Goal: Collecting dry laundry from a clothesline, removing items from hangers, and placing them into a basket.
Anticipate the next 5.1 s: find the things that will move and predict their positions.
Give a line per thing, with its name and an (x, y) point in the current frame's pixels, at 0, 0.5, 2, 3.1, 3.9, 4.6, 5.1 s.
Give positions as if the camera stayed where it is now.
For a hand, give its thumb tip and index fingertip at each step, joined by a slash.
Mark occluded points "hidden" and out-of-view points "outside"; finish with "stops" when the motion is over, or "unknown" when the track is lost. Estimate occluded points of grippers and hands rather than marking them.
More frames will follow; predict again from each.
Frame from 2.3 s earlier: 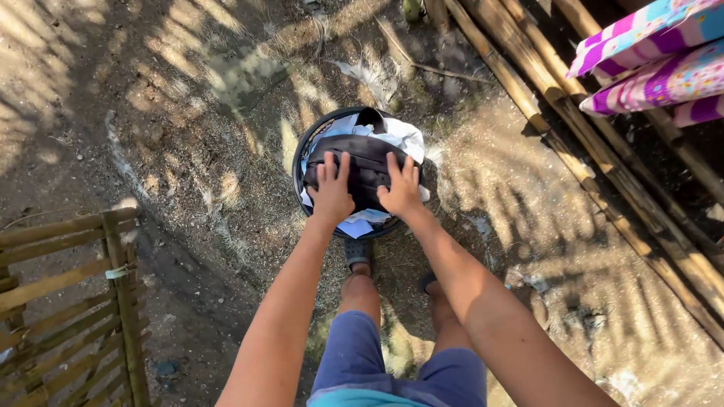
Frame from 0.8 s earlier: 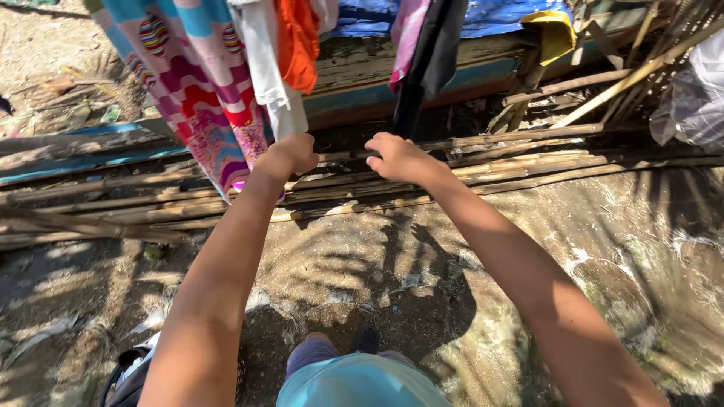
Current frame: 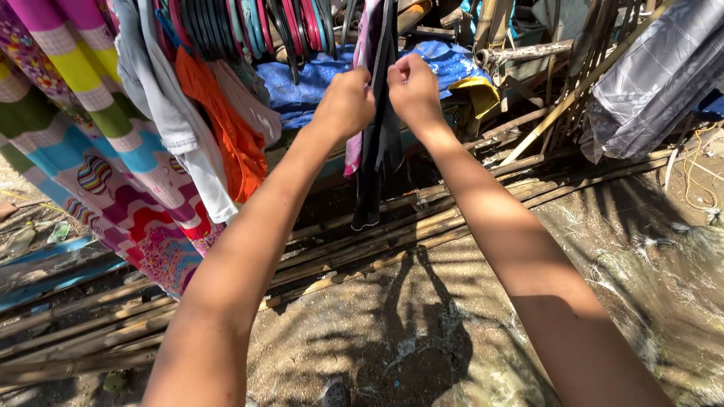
pink patterned shorts: (359, 102) (363, 102) (365, 212) (292, 283) (203, 386) (207, 377) outside
black plastic hanger: (377, 23) outside (348, 135) (267, 220) (125, 334) outside outside
left hand: (371, 90)/(365, 89) (371, 48)/(368, 29) (317, 159)/(305, 154) (221, 255)/(206, 254) outside outside outside
right hand: (391, 67)/(395, 69) (361, 16)/(383, 23) (419, 148)/(430, 162) (352, 209)/(352, 201) (159, 346)/(175, 315) (158, 310)/(145, 318) (4, 403)/outside

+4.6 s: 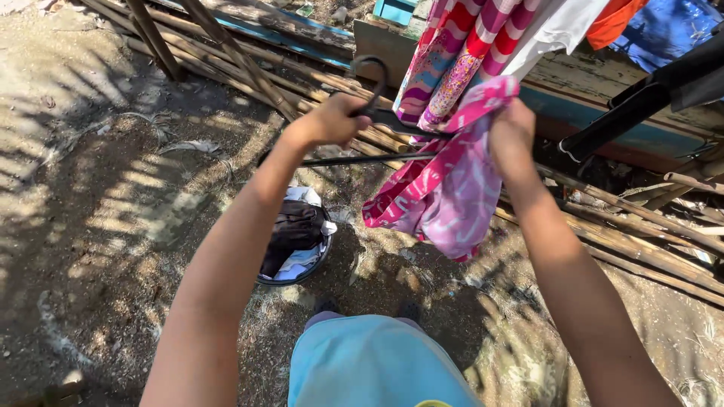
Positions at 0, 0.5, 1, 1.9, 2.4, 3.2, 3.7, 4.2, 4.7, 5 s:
pink patterned shorts: (452, 181) (419, 161) (415, 146) (349, 157) (292, 204) (293, 231) (303, 243) (317, 237) stops
black plastic hanger: (360, 119) (362, 125) (378, 148) (334, 161) (247, 199) (273, 208) (289, 211) (317, 196) (494, 110) (617, 90)
left hand: (369, 121)/(363, 127) (365, 123)/(371, 128) (401, 180)/(394, 146) (354, 157)/(353, 165) (272, 228)/(268, 220) (291, 229)/(287, 230) (306, 237)/(299, 236) (310, 207)/(311, 202) (477, 106)/(461, 104) (577, 88)/(561, 69)
right hand: (494, 105)/(481, 104) (430, 82)/(422, 79) (430, 68)/(413, 68) (359, 169)/(359, 149) (315, 186)/(303, 185) (317, 228)/(319, 200) (312, 237)/(306, 217) (366, 186)/(370, 153) (538, 161)/(538, 171) (680, 140)/(667, 156)

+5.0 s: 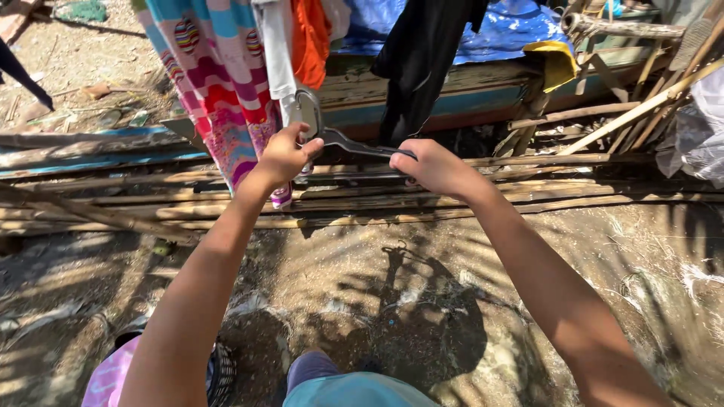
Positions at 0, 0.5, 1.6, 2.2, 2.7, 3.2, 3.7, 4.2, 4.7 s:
black plastic hanger: (330, 140) (407, 36) outside outside outside outside outside outside hidden
black shirt: (421, 57) (421, 57) (421, 57) (421, 57) (421, 57) outside outside (417, 59) (400, 144)
black plastic hanger: hidden hidden outside outside outside outside outside outside (402, 37)
left hand: (320, 141)/(306, 128) (374, 16)/outside outside outside outside outside outside (444, 6)/outside (377, 66)/(374, 43)
right hand: (392, 158)/(398, 169) (457, 53)/(453, 73) outside outside outside outside outside outside/(474, 14) (476, 78)/(476, 91)

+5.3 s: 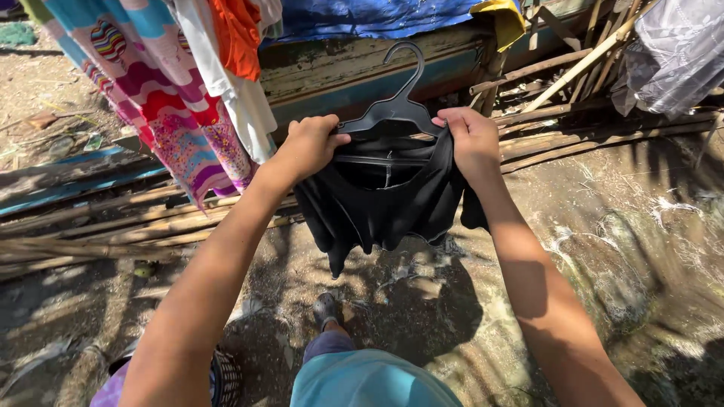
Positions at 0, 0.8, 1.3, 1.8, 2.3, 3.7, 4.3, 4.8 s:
black shirt: (385, 198) (260, 287) (150, 311) (84, 357) (139, 303) (70, 391) outside (4, 373)
black plastic hanger: (394, 113) (266, 193) (110, 217) outside outside (43, 318) (23, 316) outside
left hand: (348, 137)/(330, 137) (189, 210)/(191, 202) (63, 252)/(68, 253) (43, 274)/outside (17, 290)/(13, 292) (86, 278)/(102, 283) (112, 348)/(98, 307) outside
right hand: (451, 112)/(440, 115) (306, 197)/(312, 186) (182, 218)/(192, 208) (106, 260)/(121, 246) (192, 163)/(195, 176) (74, 331)/(79, 294) (1, 279)/outside (116, 285)/(116, 265)

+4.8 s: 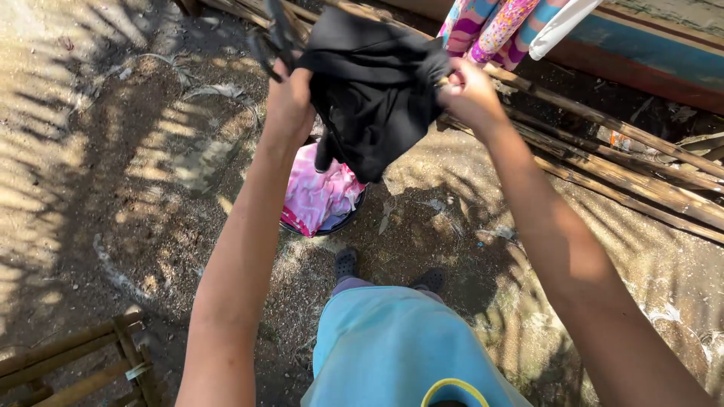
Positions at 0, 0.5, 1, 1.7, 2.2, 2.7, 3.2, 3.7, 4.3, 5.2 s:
black shirt: (371, 96) (311, 142) (293, 149) (311, 157) (316, 153) (316, 153) (316, 153) hidden hidden hidden
black plastic hanger: (283, 40) (240, 84) (269, 142) (288, 152) (318, 97) (430, 15) (647, 11) outside outside outside
left hand: (314, 67)/(311, 54) (279, 118)/(265, 107) (280, 162)/(273, 162) (296, 173)/(289, 168) (313, 116)/(303, 117) (413, 27)/(395, 14) (575, 35)/outside outside outside outside
right hand: (434, 80)/(438, 61) (324, 145)/(322, 121) (304, 184)/(300, 153) (320, 192)/(312, 167) (352, 128)/(350, 85) (486, 72)/(493, 81) (711, 65)/(677, 90) outside outside outside

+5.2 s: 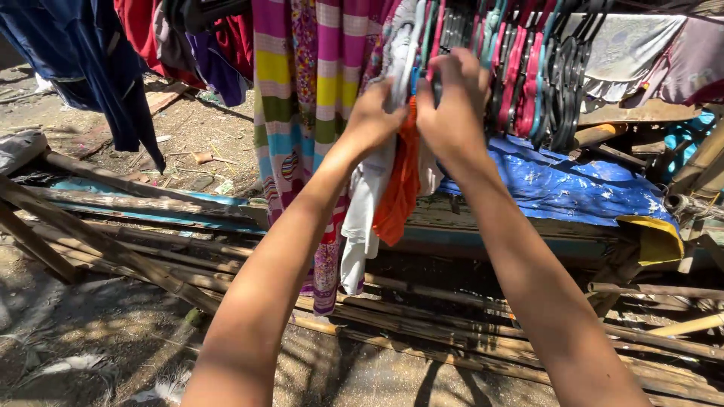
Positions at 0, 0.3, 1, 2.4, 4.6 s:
colorful striped patterned sheet: (305, 124) (312, 138) (303, 138) (324, 129) (296, 120)
bunch of black hangers: (204, 14) (204, 14) hidden (357, 143) (422, 115)
left hand: (399, 99)/(392, 75) (314, 67)/(297, 33) (279, 48)/(261, 35) (339, 36)/(333, 38) outside
right hand: (426, 84)/(443, 62) (342, 80)/(360, 59) outside/(265, 7) (377, 204)/(385, 209) (447, 160)/(465, 152)

